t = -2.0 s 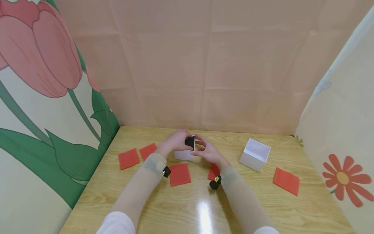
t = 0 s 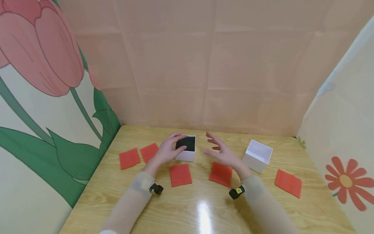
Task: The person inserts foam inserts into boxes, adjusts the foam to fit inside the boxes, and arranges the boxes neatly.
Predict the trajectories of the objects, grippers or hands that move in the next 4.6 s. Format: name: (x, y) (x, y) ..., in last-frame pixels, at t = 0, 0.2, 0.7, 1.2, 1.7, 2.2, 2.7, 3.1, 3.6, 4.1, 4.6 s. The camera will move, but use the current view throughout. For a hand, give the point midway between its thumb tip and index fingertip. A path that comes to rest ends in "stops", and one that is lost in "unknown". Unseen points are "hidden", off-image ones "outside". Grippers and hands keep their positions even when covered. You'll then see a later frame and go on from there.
left hand: (193, 142) (190, 145) (178, 151) (160, 155) (150, 157) (146, 157) (144, 157) (141, 158) stops
right hand: (212, 142) (221, 145) (253, 147) (279, 151) (276, 155) (276, 155) (273, 154) (269, 154) stops

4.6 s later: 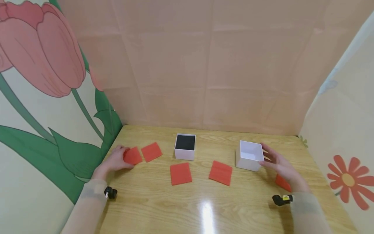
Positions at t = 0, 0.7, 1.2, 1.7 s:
red foam square: (132, 156) (142, 153) (142, 156) (140, 150)
left hand: (138, 157) (148, 152) (147, 156) (147, 150)

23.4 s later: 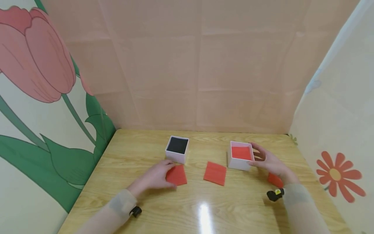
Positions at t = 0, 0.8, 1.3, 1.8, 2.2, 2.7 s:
red foam square: (177, 175) (177, 176) (176, 177) (177, 178) (190, 177) (216, 158)
left hand: (183, 175) (184, 176) (182, 176) (185, 177) (198, 175) (224, 157)

